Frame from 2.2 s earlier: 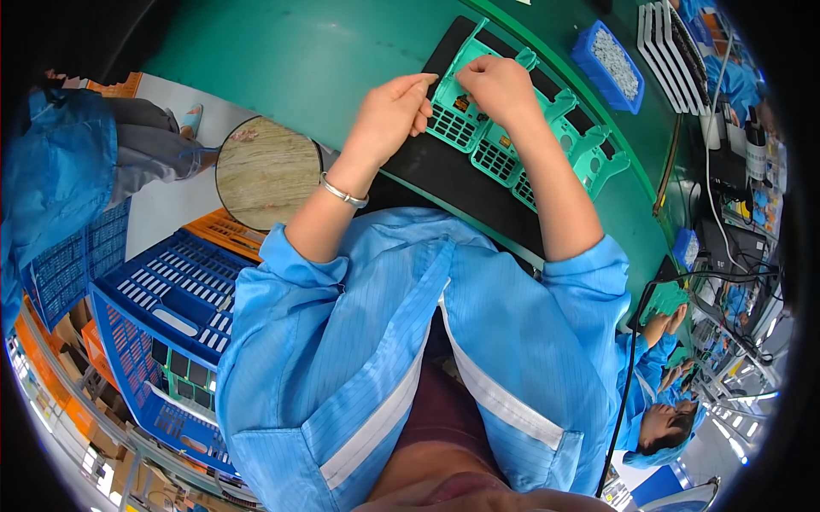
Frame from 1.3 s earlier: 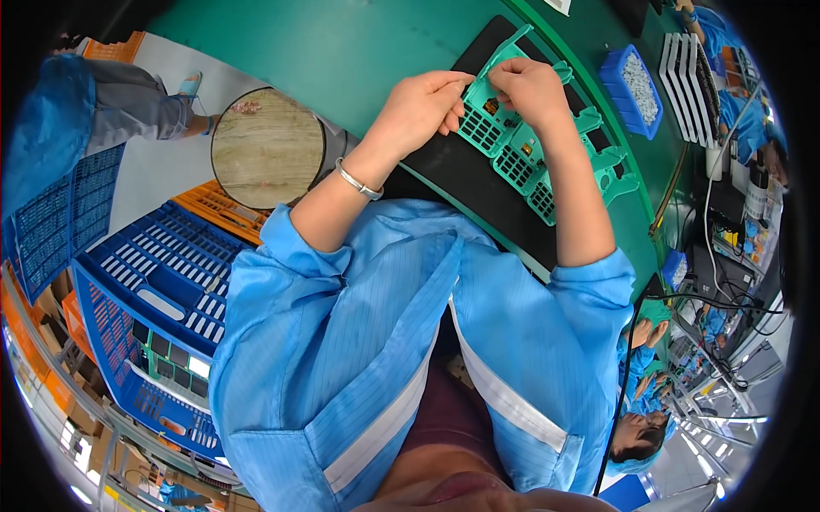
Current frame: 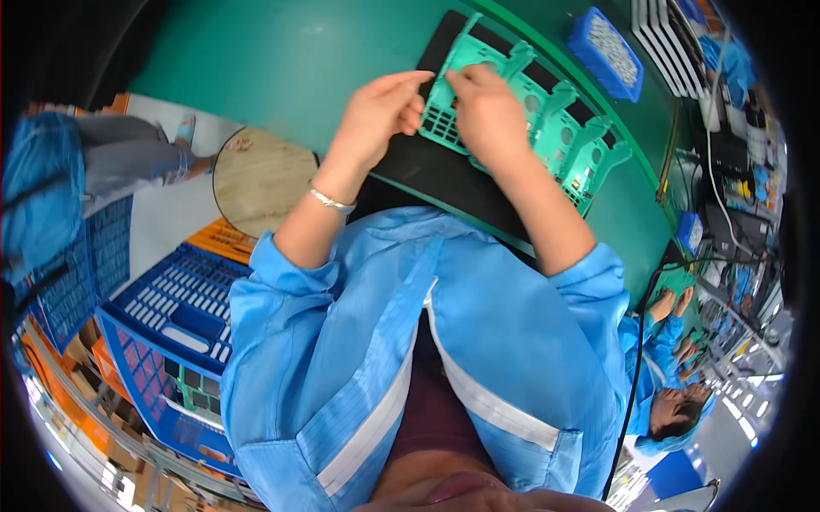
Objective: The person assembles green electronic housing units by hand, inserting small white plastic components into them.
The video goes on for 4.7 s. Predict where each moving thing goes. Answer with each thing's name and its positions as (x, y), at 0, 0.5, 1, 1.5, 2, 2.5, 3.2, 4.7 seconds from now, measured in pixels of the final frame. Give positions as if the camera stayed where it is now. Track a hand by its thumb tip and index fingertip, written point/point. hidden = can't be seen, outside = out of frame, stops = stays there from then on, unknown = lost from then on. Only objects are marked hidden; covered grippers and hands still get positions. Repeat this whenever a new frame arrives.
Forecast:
white backing sheet with gray adhesive pads: outside outside outside outside (541, 86) (510, 169) (497, 157) (494, 154)
left hand: (411, 79)/(427, 74) (638, 27)/(636, 22) outside outside outside (450, 118)/(426, 84) (481, 200)/(506, 180) (483, 199)/(506, 177)
right hand: (462, 99)/(452, 77) (514, 183)/(509, 160) (542, 172)/(539, 143) (538, 168)/(537, 140) (577, 175)/(593, 131) (556, 209)/(564, 194) (516, 211)/(522, 209) (597, 169)/(598, 159)

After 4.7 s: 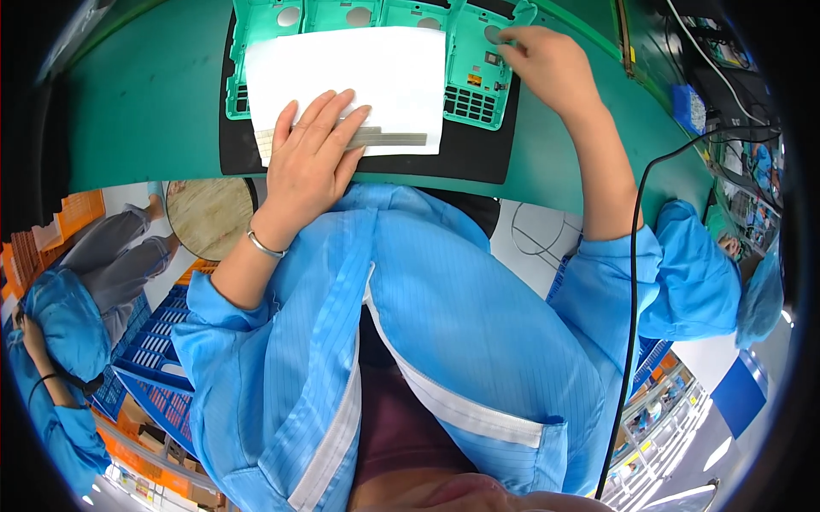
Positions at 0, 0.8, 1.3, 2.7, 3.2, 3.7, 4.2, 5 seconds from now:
white backing sheet with gray adhesive pads: (350, 90) (350, 82) (353, 126) (343, 129) (353, 132) (360, 132) (361, 134) (353, 126)
small gray adhesive pad: hidden (381, 136) (429, 50) stops
small gray adhesive pad: hidden hidden hidden hidden (359, 67) (356, 39) stops
left hand: (356, 146)/(364, 109) (358, 146)/(359, 100) (346, 195)/(359, 161) (331, 183)/(337, 150) (336, 185)/(336, 152) (339, 184)/(339, 150) (338, 184)/(338, 150) (339, 179)/(335, 142)
right hand: (508, 51)/(507, 39) (398, 142)/(401, 138) (443, 50)/(446, 47) (375, 165)/(375, 157) (371, 73)/(380, 64) (367, 36)/(381, 34) (376, 33)/(377, 23) (372, 166)/(373, 161)

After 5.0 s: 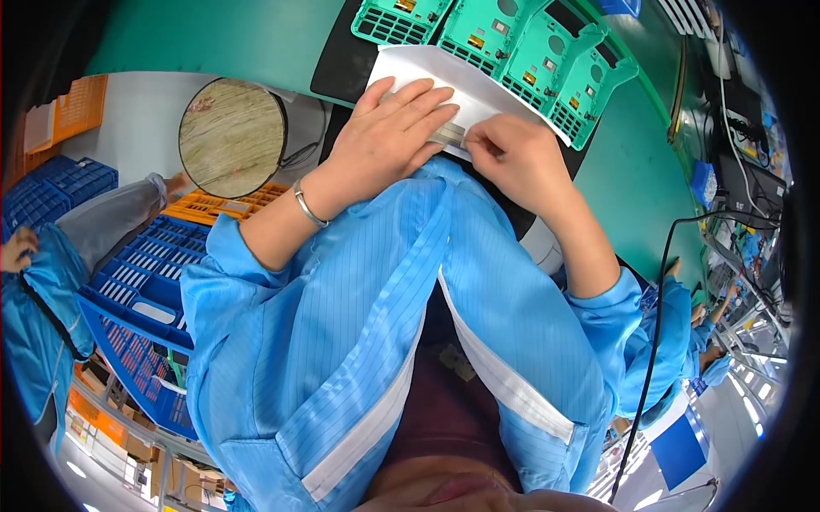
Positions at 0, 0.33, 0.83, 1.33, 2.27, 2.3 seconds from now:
white backing sheet with gray adhesive pads: (464, 100) (462, 108) (463, 103) (463, 105) (468, 69) (462, 42)
small gray adhesive pad: (465, 142) (458, 19) outside outside outside outside
left hand: (433, 143)/(451, 108) (432, 148)/(448, 112) (437, 149)/(452, 109) (436, 152)/(453, 110) (375, 17)/(373, 5) outside
right hand: (478, 143)/(480, 139) (469, 25)/(477, 26) outside outside (599, 126)/(603, 117) (598, 126)/(603, 116)

